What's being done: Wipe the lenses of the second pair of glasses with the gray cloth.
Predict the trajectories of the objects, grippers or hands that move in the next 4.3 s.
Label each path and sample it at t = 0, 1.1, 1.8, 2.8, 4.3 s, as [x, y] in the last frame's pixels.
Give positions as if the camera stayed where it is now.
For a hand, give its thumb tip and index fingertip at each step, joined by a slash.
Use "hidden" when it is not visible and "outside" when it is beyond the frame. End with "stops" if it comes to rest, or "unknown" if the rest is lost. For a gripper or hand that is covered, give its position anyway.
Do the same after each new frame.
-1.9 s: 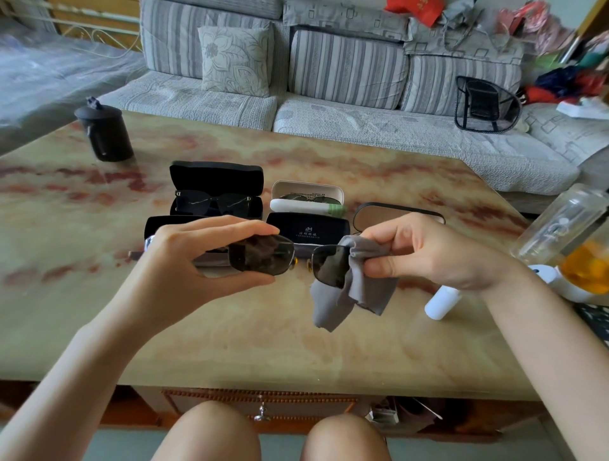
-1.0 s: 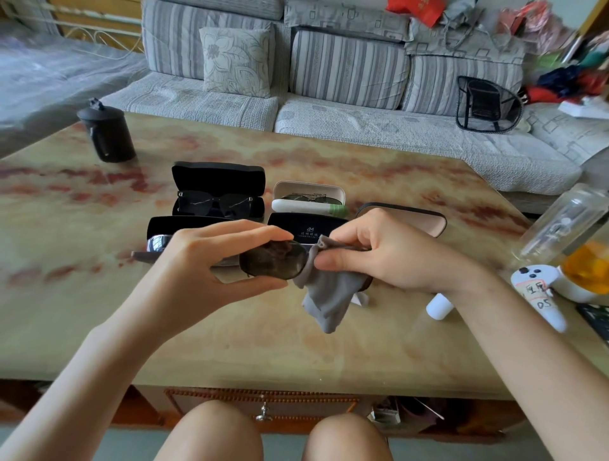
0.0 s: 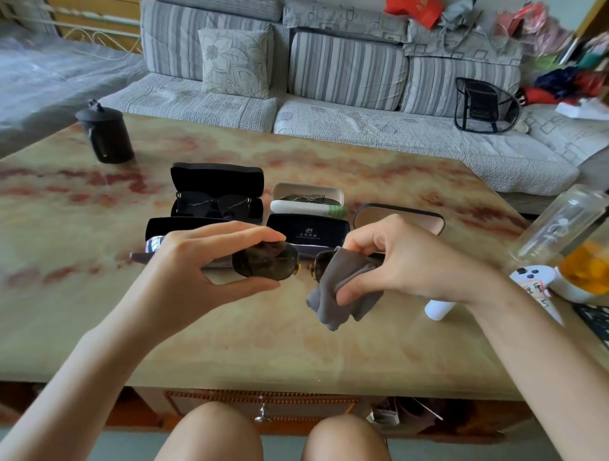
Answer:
dark-lensed metal-frame sunglasses: [304, 259] [287, 265] [298, 256] [312, 249] [306, 246]
gray cleaning cloth: [343, 287] [344, 269] [374, 190] [341, 281] [313, 278]
left hand: [275, 287]/[285, 236] [306, 244]/[303, 256] [305, 248]/[301, 257] [304, 252]/[318, 256] [297, 247]/[310, 248]
right hand: [333, 301]/[338, 283] [347, 243]/[325, 251] [390, 178]/[373, 177] [348, 259]/[308, 259] [334, 269]/[327, 267]

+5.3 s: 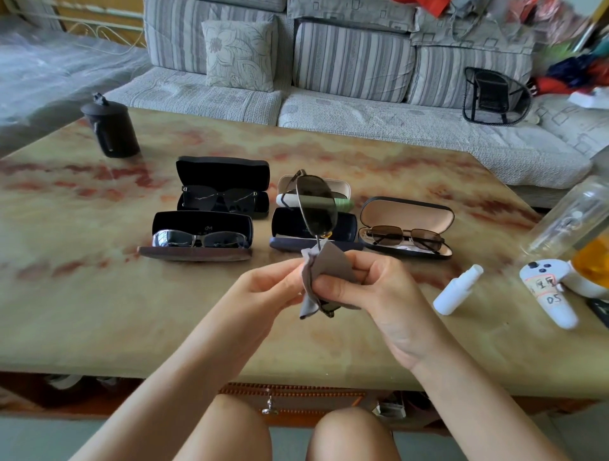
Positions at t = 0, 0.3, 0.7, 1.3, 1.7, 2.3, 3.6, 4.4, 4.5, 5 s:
gray cleaning cloth: [324, 274] [318, 267] [321, 268] [320, 269] [324, 269] [332, 267] [323, 274] [338, 274] [332, 275] [331, 286]
left hand: [316, 266]/[337, 262] [315, 260]/[326, 256] [318, 244]/[324, 248] [294, 254]/[323, 248] [303, 245]/[323, 244] [313, 257]/[332, 245] [301, 251]/[302, 245] [318, 264]/[332, 256] [316, 258]/[325, 259] [307, 239]/[323, 238]
right hand: [318, 287]/[311, 269] [314, 269]/[297, 267] [304, 275]/[307, 270] [315, 270]/[306, 257] [317, 248]/[300, 261] [330, 255]/[308, 255] [328, 268]/[297, 271] [329, 263]/[317, 280] [315, 276]/[308, 275] [321, 307]/[317, 284]

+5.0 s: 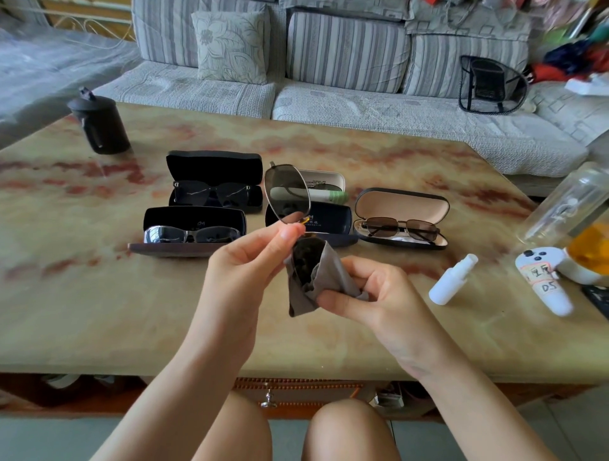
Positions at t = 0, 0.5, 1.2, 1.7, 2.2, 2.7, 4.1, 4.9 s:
dark-lensed metal-frame sunglasses: [300, 227] [311, 239] [307, 227] [304, 233] [302, 229] [315, 239] [308, 212] [290, 225]
gray cleaning cloth: [324, 278] [327, 271] [320, 283] [326, 280] [319, 281] [323, 281] [367, 264] [379, 318]
left hand: [297, 231]/[313, 230] [308, 252]/[322, 248] [302, 232]/[316, 232] [301, 240]/[320, 238] [301, 236]/[316, 233] [312, 249]/[326, 244] [299, 213]/[316, 213] [282, 218]/[298, 229]
right hand: [313, 300]/[308, 277] [321, 252]/[312, 272] [306, 311]/[308, 278] [327, 259]/[329, 297] [307, 311]/[308, 271] [314, 261]/[306, 263] [352, 270]/[342, 261] [366, 267]/[377, 250]

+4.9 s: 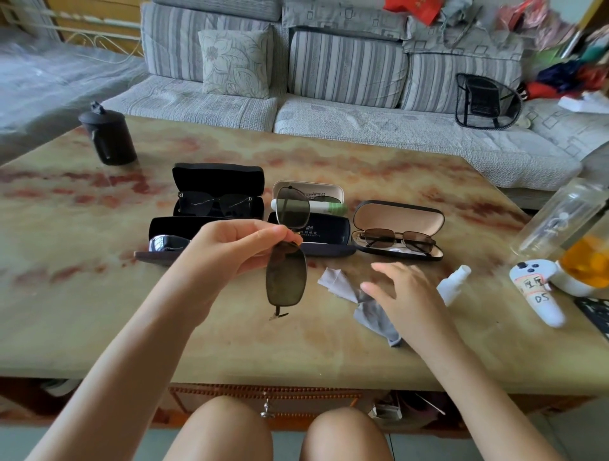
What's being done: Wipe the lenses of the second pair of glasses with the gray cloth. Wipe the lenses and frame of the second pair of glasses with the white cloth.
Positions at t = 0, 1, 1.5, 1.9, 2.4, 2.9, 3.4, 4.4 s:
dark-lensed metal-frame sunglasses: [290, 236] [286, 238] [295, 242] [299, 243] [296, 241] [302, 251] [301, 258] [295, 248]
white cleaning cloth: [338, 283] [325, 243] [328, 265] [317, 265] [332, 293] [364, 297] [330, 302] [299, 298]
left hand: [283, 229]/[298, 239] [280, 235]/[299, 244] [289, 241]/[308, 249] [291, 243]/[309, 252] [287, 240]/[306, 245] [309, 247]/[314, 254] [290, 261]/[310, 269] [297, 257]/[308, 259]
right hand: [363, 277]/[374, 260] [346, 232]/[342, 227] [335, 245]/[332, 238] [336, 241]/[312, 265] [339, 267]/[328, 268] [324, 274]/[321, 274] [311, 267]/[294, 275] [305, 284]/[306, 269]

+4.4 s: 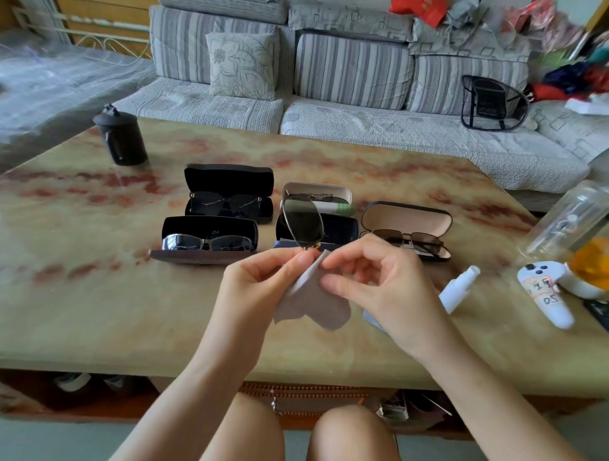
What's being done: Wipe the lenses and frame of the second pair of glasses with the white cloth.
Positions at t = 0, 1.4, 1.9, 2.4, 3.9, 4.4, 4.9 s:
dark-lensed metal-frame sunglasses: [310, 247] [311, 240] [327, 242] [326, 242] [320, 241] [337, 250] [320, 238]
white cleaning cloth: [314, 296] [316, 296] [325, 282] [325, 279] [331, 293] [335, 290] [331, 301]
left hand: [313, 255]/[322, 258] [318, 245]/[325, 260] [312, 243]/[330, 274] [297, 256]/[327, 252] [315, 247]/[335, 246] [334, 253]/[351, 260] [313, 241]/[331, 244]
right hand: [319, 282]/[321, 267] [302, 290]/[297, 283] [321, 268]/[305, 274] [337, 256]/[320, 272] [324, 305]/[321, 296] [328, 276]/[321, 270] [332, 301]/[318, 294]

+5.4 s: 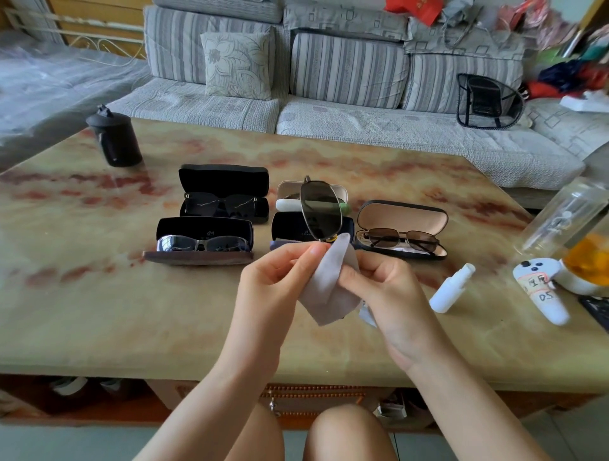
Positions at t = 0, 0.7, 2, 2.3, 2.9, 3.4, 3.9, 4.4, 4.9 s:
white cleaning cloth: [329, 282] [325, 279] [329, 287] [325, 297] [328, 285] [328, 279] [336, 278] [339, 306] [328, 309]
left hand: [321, 249]/[335, 249] [322, 243]/[338, 250] [326, 250]/[347, 254] [319, 243]/[336, 250] [322, 249]/[343, 257] [322, 251]/[342, 252] [317, 245]/[337, 248] [311, 239]/[331, 243] [324, 251]/[343, 256]
right hand: [330, 265]/[324, 267] [326, 257]/[314, 265] [320, 271]/[316, 263] [318, 287]/[310, 281] [319, 270]/[312, 265] [325, 263]/[317, 258] [351, 258]/[337, 284] [351, 288]/[328, 309] [327, 300]/[313, 295]

